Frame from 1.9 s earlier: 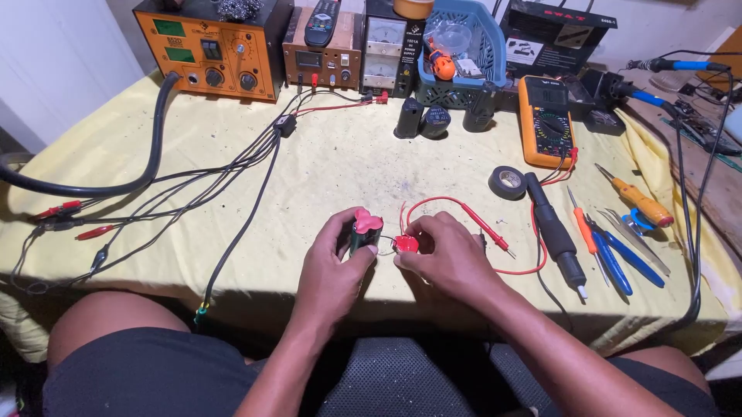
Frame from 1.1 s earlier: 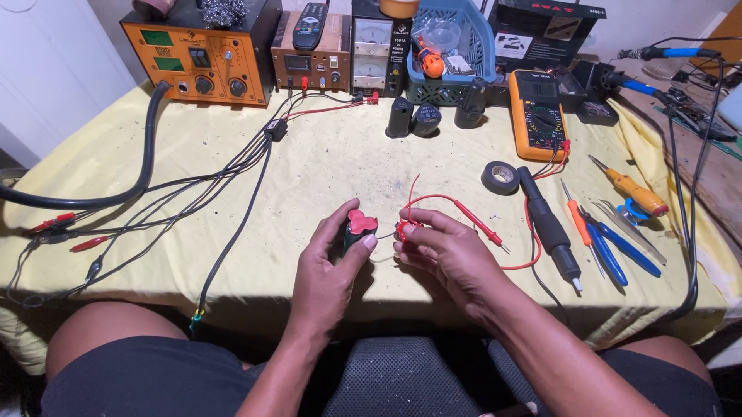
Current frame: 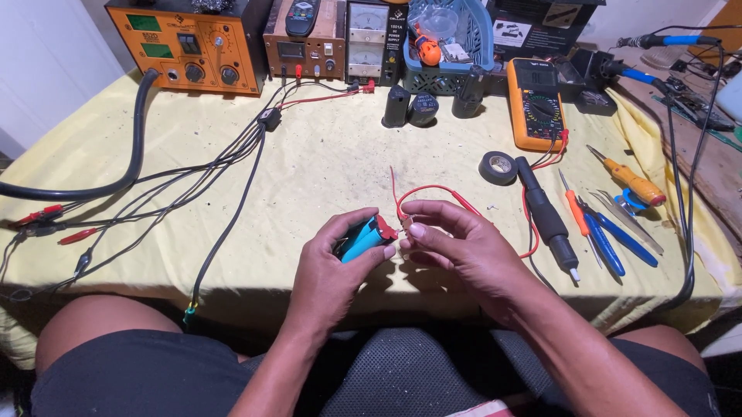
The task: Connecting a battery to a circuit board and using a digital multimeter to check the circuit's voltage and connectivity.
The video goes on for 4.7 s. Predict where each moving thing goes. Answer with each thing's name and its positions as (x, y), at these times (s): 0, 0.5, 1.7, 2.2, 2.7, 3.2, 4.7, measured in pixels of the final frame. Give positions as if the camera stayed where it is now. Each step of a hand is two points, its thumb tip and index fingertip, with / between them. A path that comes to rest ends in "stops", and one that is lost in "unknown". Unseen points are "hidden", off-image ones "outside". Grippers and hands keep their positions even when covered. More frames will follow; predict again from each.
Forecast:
teal three-cell battery pack: (366, 239) (369, 238) (376, 248) stops
left hand: (399, 253)/(379, 210) (400, 243)/(388, 207) (412, 260)/(396, 219) (411, 260)/(394, 220) (411, 260)/(394, 219) (404, 261)/(393, 220) (386, 267)/(394, 226)
right hand: (410, 231)/(402, 209) (421, 239)/(408, 207) (418, 252)/(407, 214) stops

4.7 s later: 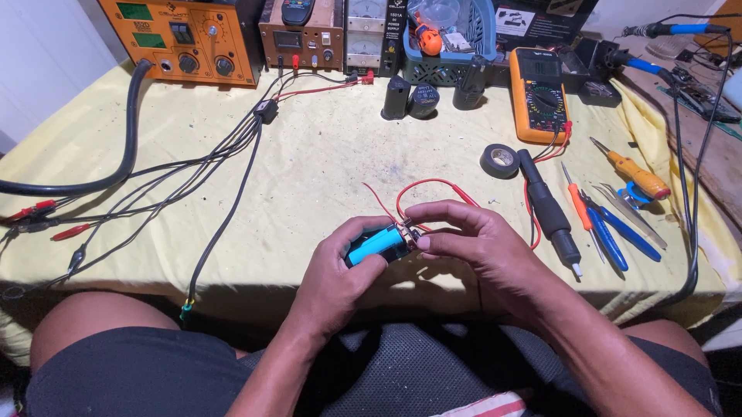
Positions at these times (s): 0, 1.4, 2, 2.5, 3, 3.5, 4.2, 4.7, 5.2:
left hand: (385, 263)/(394, 221) (393, 257)/(397, 229) (392, 256)/(394, 238) (390, 254)/(394, 240) (391, 251)/(393, 243) (390, 251)/(393, 243) (387, 263)/(388, 238) (387, 263)/(384, 230) (392, 268)/(388, 218)
right hand: (418, 247)/(408, 215) (436, 236)/(413, 223) (430, 237)/(408, 224) (429, 239)/(409, 223) (427, 241)/(408, 224) (427, 241)/(408, 224) (424, 248)/(412, 213) (425, 248)/(401, 212) (421, 238)/(393, 199)

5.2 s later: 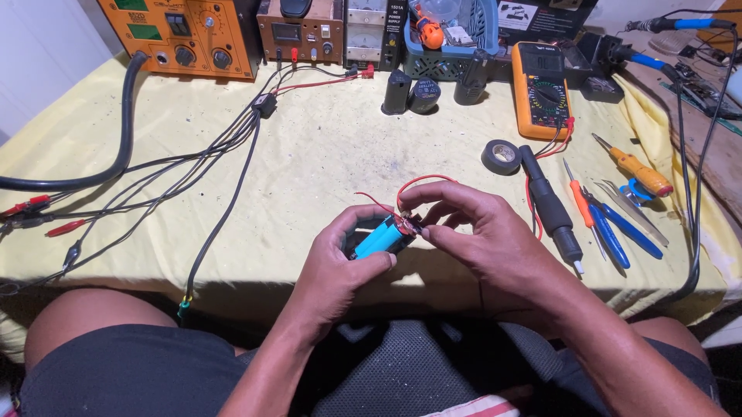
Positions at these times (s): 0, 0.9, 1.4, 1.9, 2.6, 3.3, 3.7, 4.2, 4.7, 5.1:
small red circuit board with wires: (408, 225) (395, 221) (388, 226) stops
left hand: (394, 265)/(390, 214) (399, 259)/(388, 213) (396, 259)/(386, 210) (400, 245)/(384, 206) (393, 243)/(379, 204) (399, 240)/(386, 199) (398, 240)/(385, 198) (399, 239)/(388, 196) (403, 246)/(391, 201) (399, 249)/(390, 206)
right hand: (424, 235)/(395, 196) (415, 230)/(383, 183) (400, 228)/(389, 171) (405, 237)/(401, 165) (396, 236)/(390, 217) (398, 233)/(395, 225) (393, 231)/(389, 226) (402, 228)/(393, 226) (404, 230)/(395, 229) (406, 226)/(396, 220)

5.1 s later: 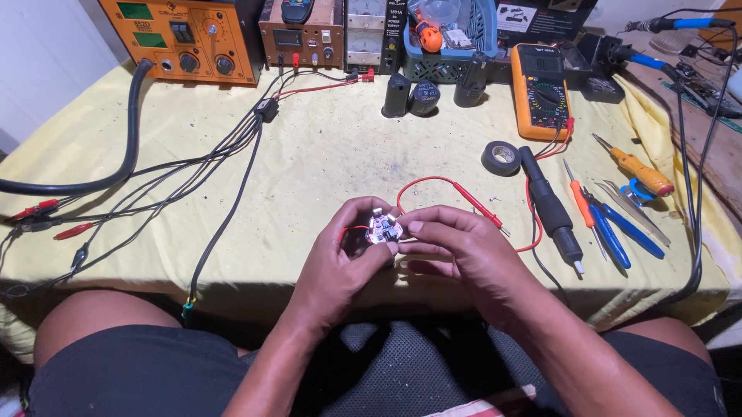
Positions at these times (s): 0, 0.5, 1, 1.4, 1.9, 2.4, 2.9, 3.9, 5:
right hand: (406, 228)/(396, 223) (396, 231)/(392, 211) (395, 234)/(389, 215) (395, 250)/(389, 232) (396, 235)/(393, 232) (403, 239)/(399, 236) (397, 245)/(393, 229) (383, 260)/(386, 232) (381, 260)/(385, 238)

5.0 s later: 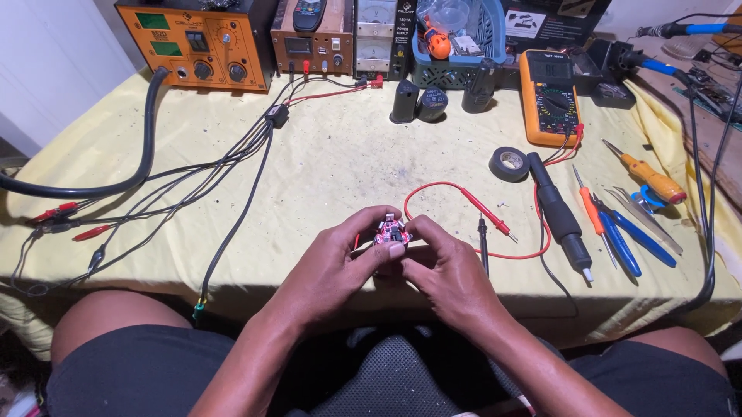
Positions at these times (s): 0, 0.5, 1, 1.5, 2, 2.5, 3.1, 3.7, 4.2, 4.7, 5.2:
teal three-cell battery pack: (390, 251) (389, 249) (390, 251) (390, 249) (392, 247) (403, 243) (407, 232) (398, 210) stops
small red circuit board with wires: (392, 233) (391, 231) (392, 233) (394, 233) (399, 233) (407, 228) (411, 213) (402, 188) stops
left hand: (398, 251)/(401, 213) (399, 251)/(399, 214) (402, 254)/(403, 216) (402, 251)/(401, 223) (412, 251)/(403, 222) (415, 254)/(408, 214) (419, 240)/(405, 200) (409, 207)/(394, 176) (400, 207)/(394, 177) (398, 208)/(394, 176) (404, 208)/(394, 175)
right hand: (389, 264)/(394, 243) (389, 263)/(393, 243) (389, 264)/(396, 245) (396, 266)/(400, 244) (398, 265)/(392, 246) (400, 268)/(396, 229) (419, 246)/(416, 196) (413, 206)/(414, 183) (405, 207)/(404, 197) (407, 205)/(404, 200) (413, 186)/(408, 177)

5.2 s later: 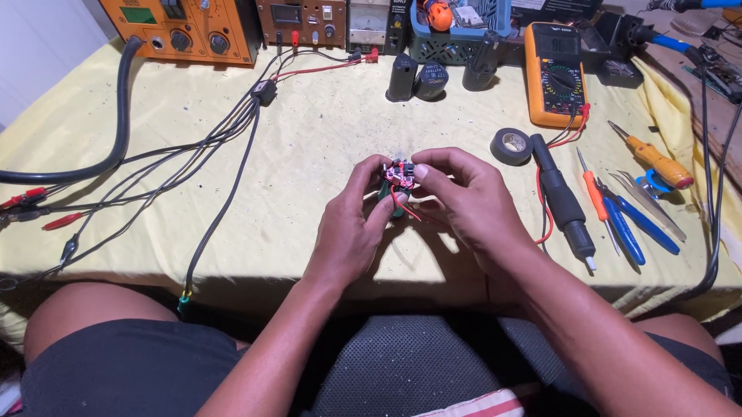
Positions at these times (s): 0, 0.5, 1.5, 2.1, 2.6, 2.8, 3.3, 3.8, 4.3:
left hand: (402, 196)/(391, 160) (403, 195)/(392, 161) (390, 172)/(387, 171) (405, 174)/(388, 173) (410, 169)/(390, 172) stops
right hand: (412, 172)/(406, 162) (406, 178)/(405, 168) (406, 180)/(407, 167) (407, 181)/(406, 168) (406, 180)/(407, 168) (409, 180)/(408, 165) (408, 189)/(408, 163) stops

